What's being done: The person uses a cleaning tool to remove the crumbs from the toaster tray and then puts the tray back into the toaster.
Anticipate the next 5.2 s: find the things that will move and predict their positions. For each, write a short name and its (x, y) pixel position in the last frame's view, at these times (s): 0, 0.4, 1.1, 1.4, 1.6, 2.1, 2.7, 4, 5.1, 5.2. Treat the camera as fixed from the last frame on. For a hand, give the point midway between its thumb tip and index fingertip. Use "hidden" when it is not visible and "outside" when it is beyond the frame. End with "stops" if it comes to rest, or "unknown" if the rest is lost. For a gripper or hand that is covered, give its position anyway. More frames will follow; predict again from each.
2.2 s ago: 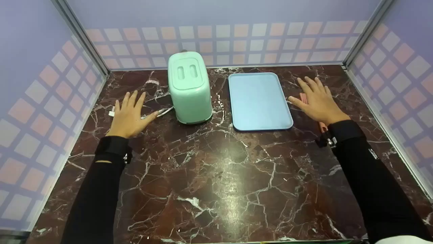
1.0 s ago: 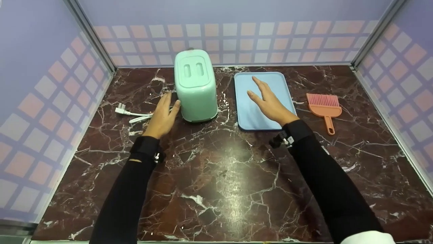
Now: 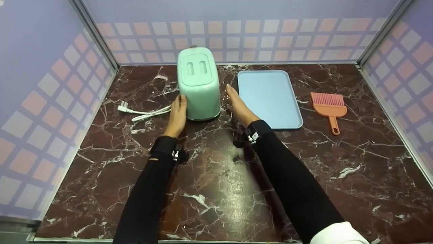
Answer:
left hand: (179, 91) (179, 90) (179, 90) (180, 90) (181, 91) (182, 93) (191, 99) stops

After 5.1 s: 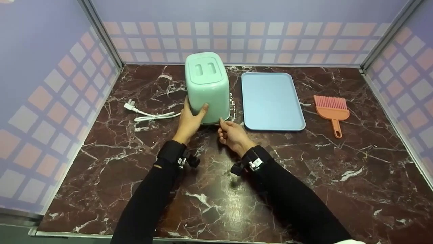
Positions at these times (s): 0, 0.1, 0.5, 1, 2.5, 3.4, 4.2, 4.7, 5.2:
metal toaster crumb tray: hidden hidden hidden (211, 125) (211, 127) (213, 130) (214, 133) (216, 135) (217, 137)
right hand: (217, 120) (217, 120) (216, 120) (216, 120) (215, 126) (217, 133) (219, 139) (222, 143) (225, 145)

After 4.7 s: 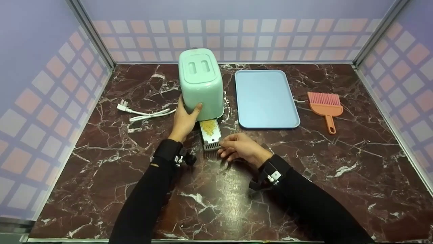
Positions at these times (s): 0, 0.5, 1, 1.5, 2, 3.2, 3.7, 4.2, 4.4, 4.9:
metal toaster crumb tray: (210, 134) (212, 136) (213, 138) (216, 141) (217, 146) (236, 136) (242, 119) (248, 101) (248, 99) (251, 98)
yellow crumbs: (209, 127) (210, 128) (211, 131) (214, 135) (215, 141) (234, 130) (240, 113) (248, 95) (249, 94) (251, 93)
left hand: (189, 96) (189, 96) (189, 98) (189, 98) (188, 97) (190, 112) (216, 119) (236, 110) (238, 109) (240, 108)
right hand: (217, 142) (220, 144) (221, 147) (225, 153) (228, 161) (245, 152) (248, 136) (250, 115) (250, 112) (248, 111)

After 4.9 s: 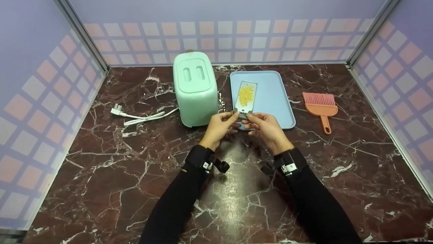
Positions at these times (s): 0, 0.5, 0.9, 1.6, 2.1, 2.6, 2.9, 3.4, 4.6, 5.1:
metal toaster crumb tray: (246, 100) (245, 103) (245, 106) (246, 107) (245, 107) (246, 107) (245, 108) (245, 108) (246, 111) (249, 113)
orange brush with pink bristles: (321, 109) (321, 109) (321, 109) (321, 109) (321, 109) (320, 108) (318, 108) (320, 102) (317, 89) (274, 90)
yellow crumbs: (246, 95) (246, 100) (247, 103) (249, 104) (248, 103) (248, 104) (248, 104) (248, 104) (249, 108) (254, 111)
right hand: (244, 113) (239, 118) (238, 119) (300, 99) (322, 109) (324, 115) (326, 115) (328, 108) (335, 85) (292, 85)

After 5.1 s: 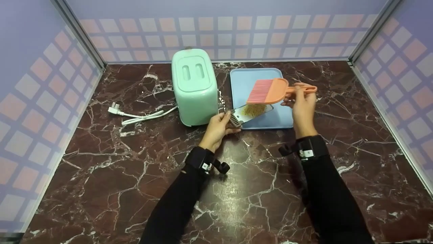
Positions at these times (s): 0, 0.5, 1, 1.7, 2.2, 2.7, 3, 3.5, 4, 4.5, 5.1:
metal toaster crumb tray: (250, 112) (236, 118) (234, 116) (239, 115) (241, 115) (244, 113) stops
orange brush with pink bristles: (277, 91) (262, 100) (262, 101) (269, 101) (273, 100) (278, 100) (283, 101) (288, 100) (294, 100) (302, 98) (279, 95)
yellow crumbs: (254, 110) hidden hidden hidden hidden hidden hidden hidden (265, 108) (270, 117) (270, 117)
right hand: (294, 83) (276, 89) (276, 90) (284, 90) (287, 91) (292, 92) (297, 92) (303, 92) (308, 93) (318, 91) (294, 86)

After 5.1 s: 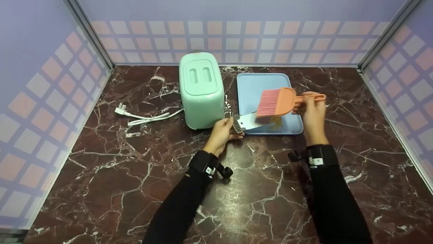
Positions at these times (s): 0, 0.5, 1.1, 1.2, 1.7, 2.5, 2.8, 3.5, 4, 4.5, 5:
metal toaster crumb tray: (252, 120) (240, 125) (244, 123) (245, 122) (249, 121) (253, 120) stops
orange brush with pink bristles: (286, 101) (266, 108) (274, 109) (276, 109) (282, 109) (291, 107) (293, 108) (297, 108) (300, 108) (303, 108) (308, 108)
right hand: (302, 93) (281, 97) (288, 97) (290, 96) (296, 96) (305, 97) (307, 98) (312, 98) (315, 98) (318, 98) (324, 97)

